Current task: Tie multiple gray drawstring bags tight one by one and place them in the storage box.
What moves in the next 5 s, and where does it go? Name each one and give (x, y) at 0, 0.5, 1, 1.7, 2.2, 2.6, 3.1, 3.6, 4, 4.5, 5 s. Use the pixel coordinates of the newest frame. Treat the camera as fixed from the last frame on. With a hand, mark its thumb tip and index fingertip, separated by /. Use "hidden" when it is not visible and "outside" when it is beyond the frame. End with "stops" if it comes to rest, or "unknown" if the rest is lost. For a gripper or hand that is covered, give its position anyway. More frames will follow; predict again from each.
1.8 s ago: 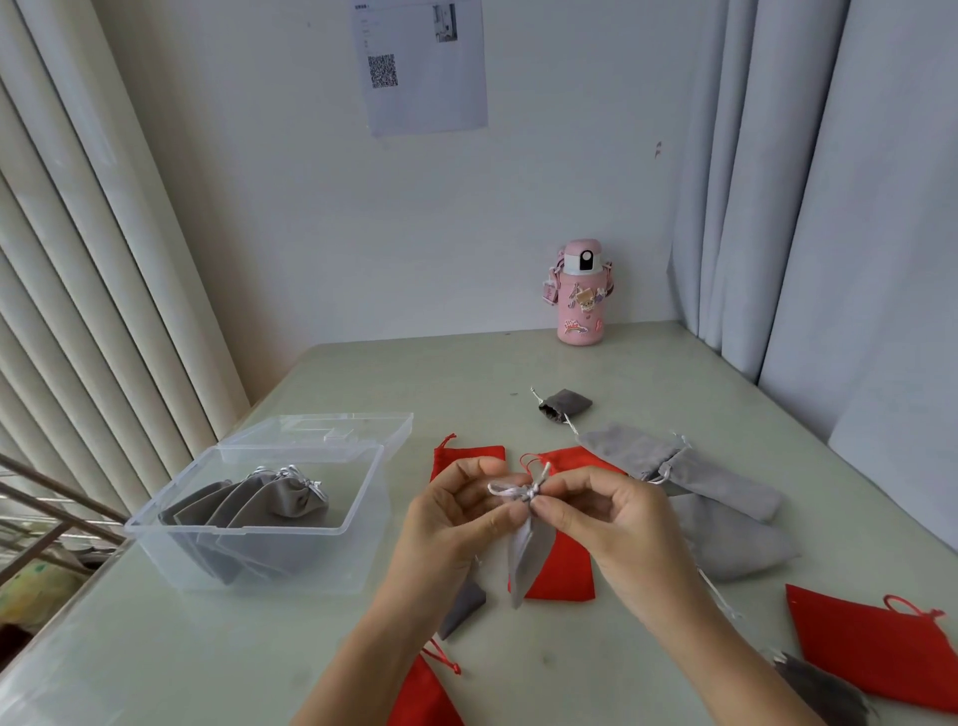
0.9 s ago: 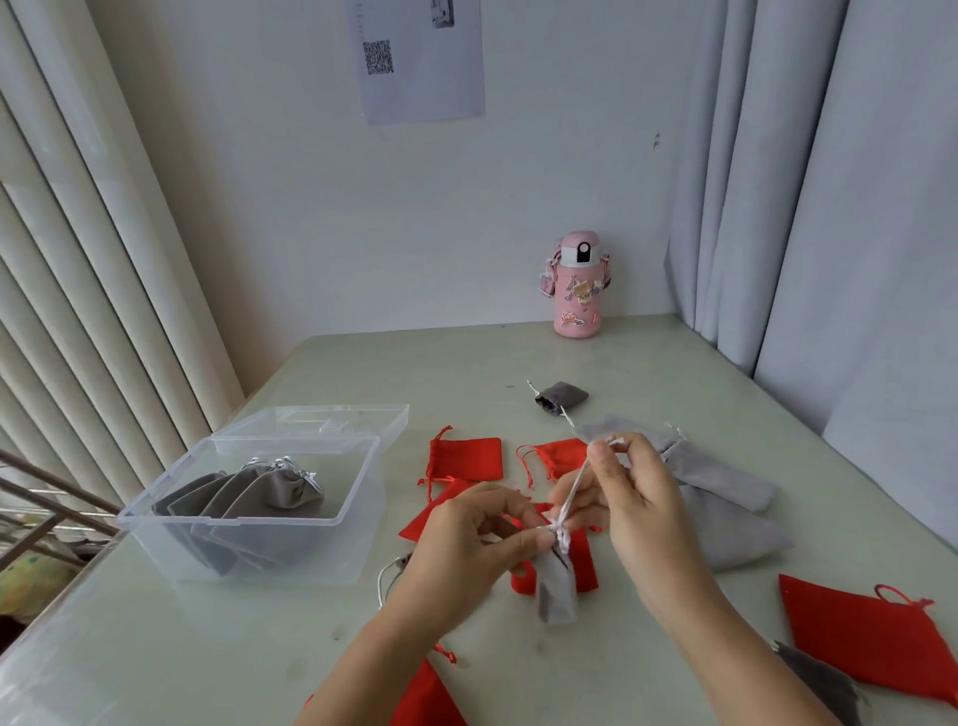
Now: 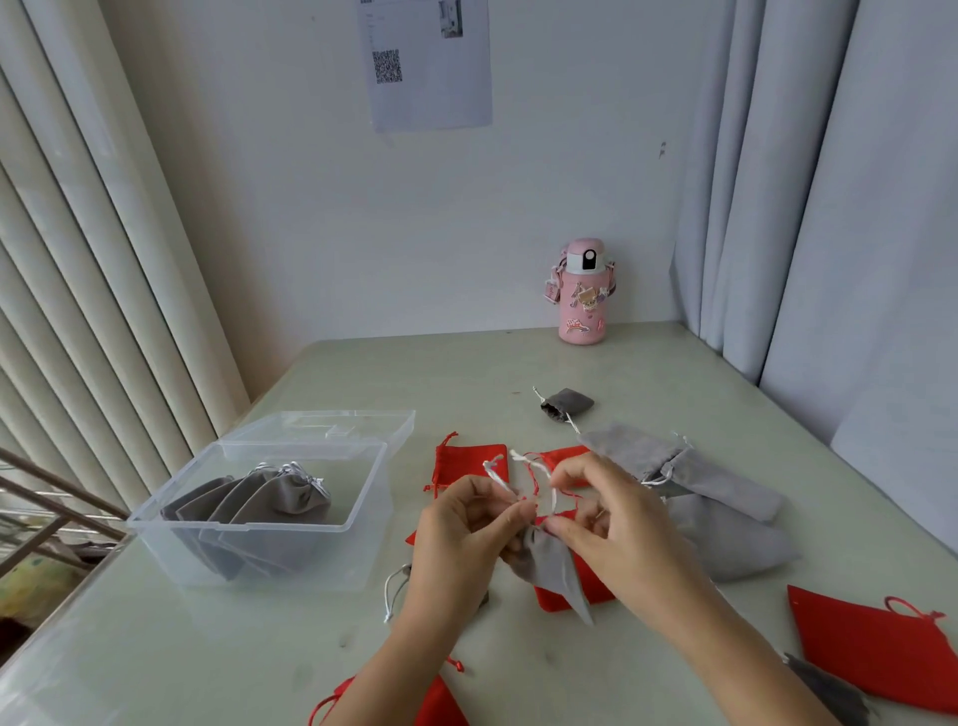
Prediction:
light gray drawstring bag: (552, 566) (558, 555) (580, 583) (519, 571) (537, 569) (529, 565) (527, 564) (527, 555) (528, 559) (528, 557) (517, 551)
left hand: (531, 507)/(509, 504) (518, 520)/(536, 512) (531, 519)/(528, 526) (505, 481)/(534, 495) (536, 505)/(549, 535) (545, 505)/(551, 520) (541, 501)/(554, 522) (533, 483)/(543, 519) (529, 480)/(536, 521) (520, 481)/(539, 512) (527, 483)/(545, 512)
right hand: (541, 521)/(544, 492) (559, 501)/(564, 519) (544, 546)/(550, 537) (537, 506)/(523, 521) (533, 505)/(522, 491) (541, 498)/(505, 490) (538, 507)/(518, 493) (533, 525)/(532, 493) (524, 528)/(545, 510) (533, 523)/(548, 512) (530, 513)/(542, 513)

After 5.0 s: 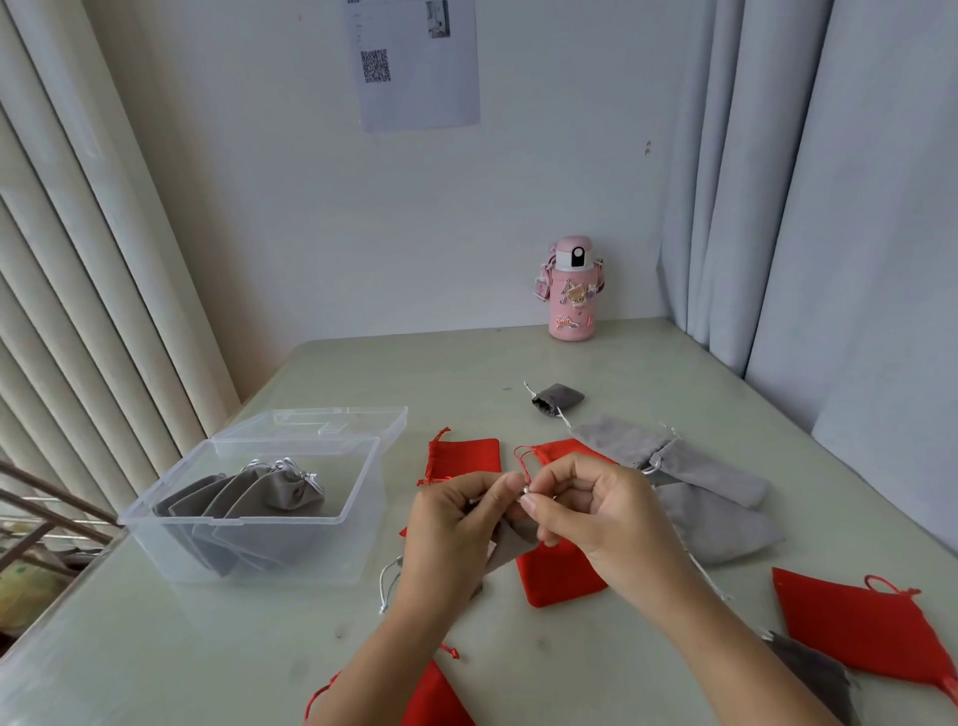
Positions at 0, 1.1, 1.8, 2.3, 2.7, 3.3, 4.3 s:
light gray drawstring bag: (510, 537) (524, 549) (539, 577) (529, 576) (526, 540) (553, 502) (569, 490)
left hand: (519, 471)/(537, 499) (528, 486)/(543, 509) (535, 510)/(531, 514) (525, 486)/(526, 490) (526, 482)/(517, 483) (518, 483)/(511, 483) (578, 540)/(578, 538)
right hand: (523, 500)/(534, 500) (520, 497)/(507, 491) (544, 517)/(568, 566) (535, 485)/(537, 509) (538, 490)/(530, 502) (558, 468)/(552, 482) (572, 461)/(587, 488)

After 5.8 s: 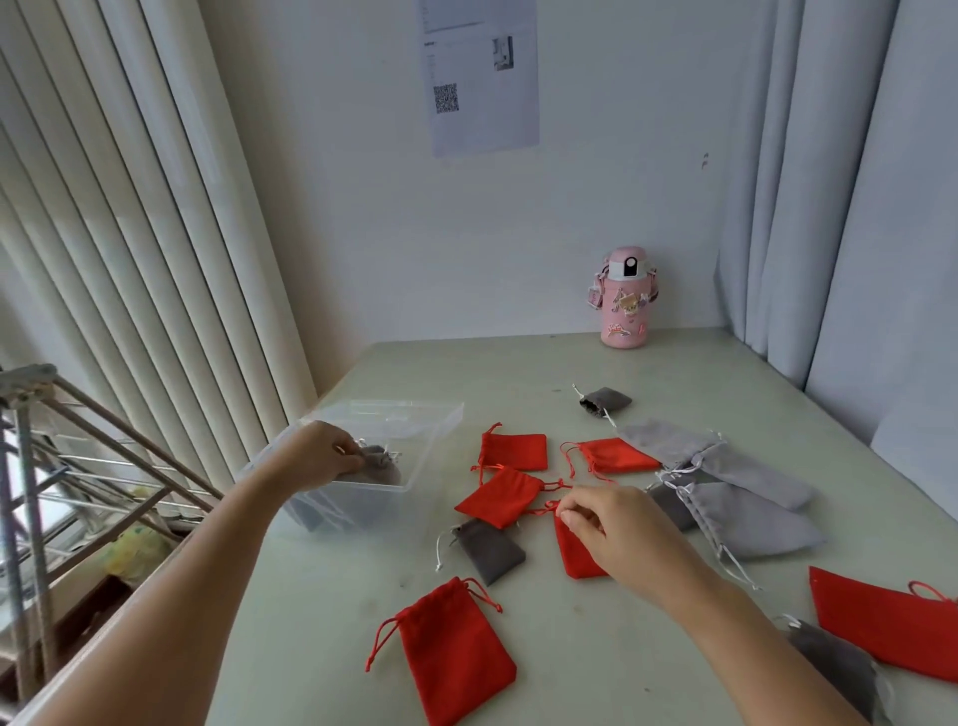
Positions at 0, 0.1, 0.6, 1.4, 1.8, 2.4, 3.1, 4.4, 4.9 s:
light gray drawstring bag: (364, 469) (367, 467) (407, 485) (407, 485) (407, 485) (394, 503) (393, 504) (346, 496) (340, 494)
light gray drawstring bag: (754, 522) (754, 522) (754, 522) (667, 428) (660, 419) (572, 485) (576, 492) (569, 516) (573, 505)
small dark gray drawstring bag: hidden hidden hidden (671, 482) (680, 457) (580, 523) (581, 527) hidden (590, 537)
left hand: (365, 461)/(360, 465) (360, 458)/(357, 460) (380, 416)/(351, 401) (443, 425)/(428, 430) (420, 421)/(410, 423) (417, 475)/(406, 478) (419, 492)/(404, 489) (359, 469)/(327, 471) (324, 463)/(315, 470)
right hand: (562, 508)/(556, 515) (557, 526)/(555, 537) (609, 480)/(606, 490) (719, 419)/(712, 405) (700, 391)/(698, 390) (577, 462)/(579, 445) (580, 477)/(577, 464) (550, 531)/(570, 538) (574, 494)/(577, 499)

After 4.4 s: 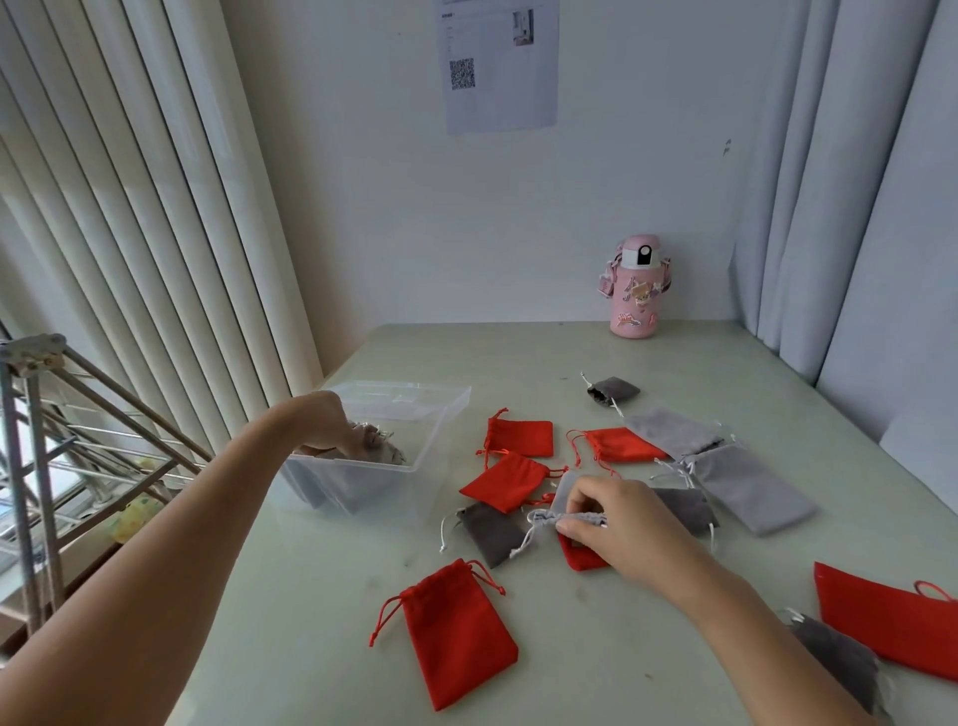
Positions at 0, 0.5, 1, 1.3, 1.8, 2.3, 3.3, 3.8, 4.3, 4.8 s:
light gray drawstring bag: (575, 503) (580, 492) (593, 467) (598, 483) (605, 481) (625, 488) (581, 441) (583, 525) (573, 534) (576, 521)
left hand: (365, 449)/(334, 449) (331, 442)/(322, 448) (548, 455)/(539, 412) (576, 433)/(575, 439) (543, 429)/(561, 426) (535, 433)/(539, 446) (496, 425)/(494, 430) (554, 448)/(564, 466) (563, 475)/(567, 492) (549, 441)/(578, 463)
right hand: (555, 517)/(575, 525) (581, 482)/(584, 487) (616, 417)/(611, 416) (590, 438)/(611, 436) (618, 434)/(620, 421) (672, 418)/(634, 402) (687, 404)/(684, 432) (597, 428)/(575, 463) (562, 464)/(536, 430) (572, 466)/(549, 429)

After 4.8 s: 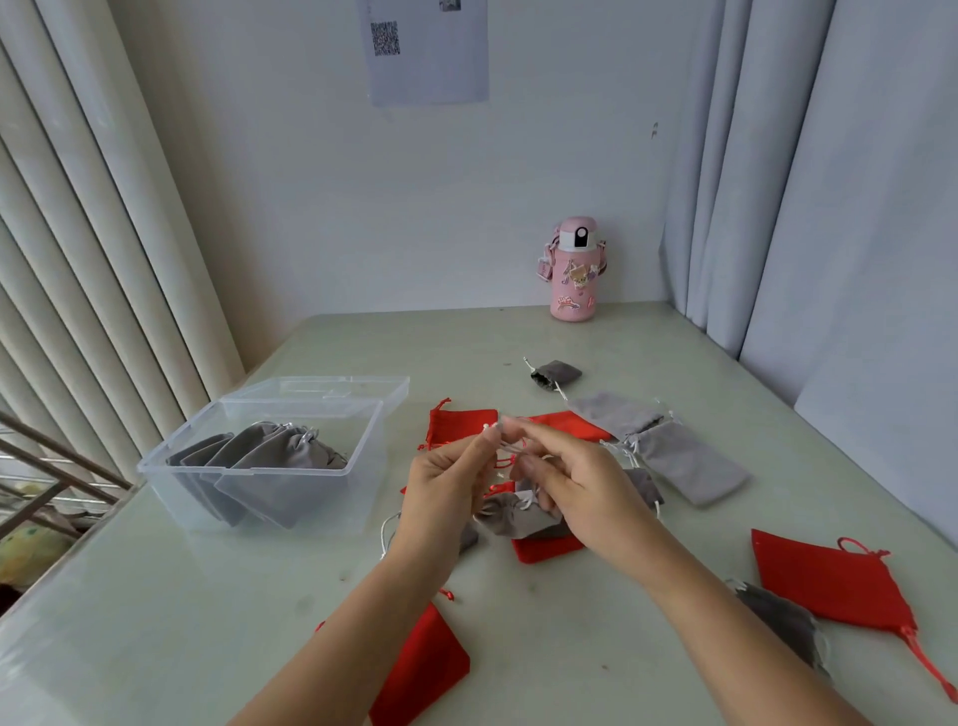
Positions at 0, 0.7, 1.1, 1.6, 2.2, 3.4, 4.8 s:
left hand: (495, 431)/(526, 453) (478, 422)/(514, 439) (481, 423)/(504, 450) (513, 456)/(513, 451) (522, 457)/(510, 462) (461, 436)/(435, 463) (509, 427)/(504, 466)
right hand: (520, 456)/(494, 418) (522, 449)/(517, 481) (525, 443)/(523, 472) (520, 460)/(514, 454) (523, 441)/(516, 458) (574, 432)/(556, 429) (540, 465)/(551, 491)

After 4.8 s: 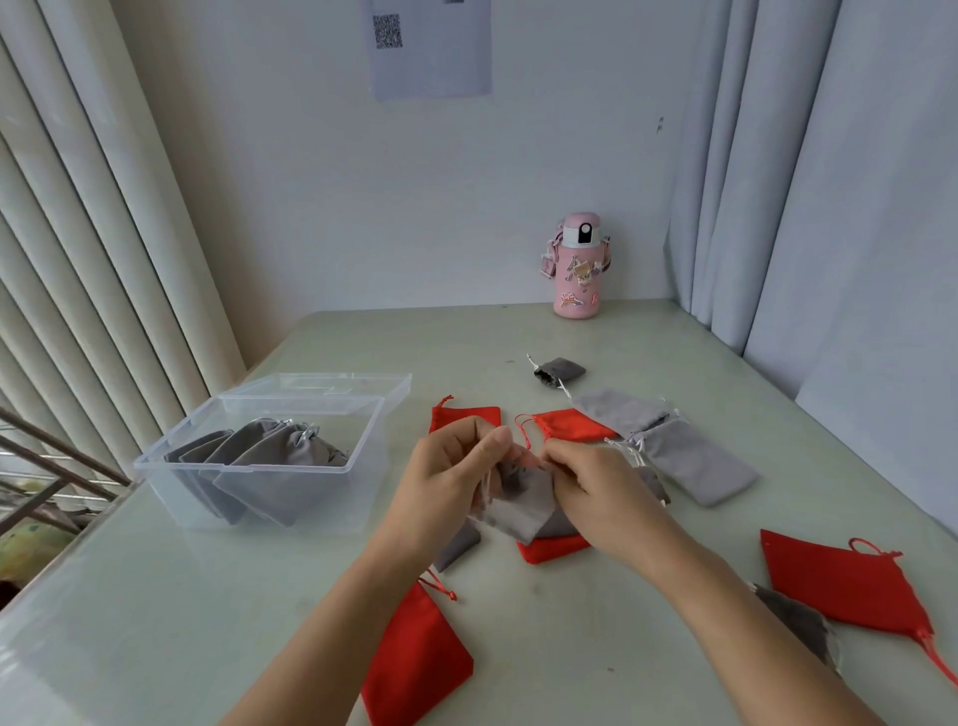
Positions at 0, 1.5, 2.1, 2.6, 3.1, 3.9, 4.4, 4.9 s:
light gray drawstring bag: (522, 503) (541, 523) (525, 527) (519, 506) (510, 516) (525, 541) (513, 515) (506, 523)
left hand: (513, 423)/(508, 464) (539, 473)/(541, 493) (530, 447)/(531, 479) (517, 442)/(529, 466) (516, 449)/(529, 473) (522, 498)/(534, 486) (506, 463)/(501, 468) (519, 450)/(509, 455)
right hand: (544, 463)/(555, 490) (531, 476)/(538, 461) (524, 483)/(543, 469) (510, 486)/(533, 465) (508, 483)/(506, 472) (525, 510)/(516, 502) (515, 466)/(512, 473) (520, 453)/(514, 465)

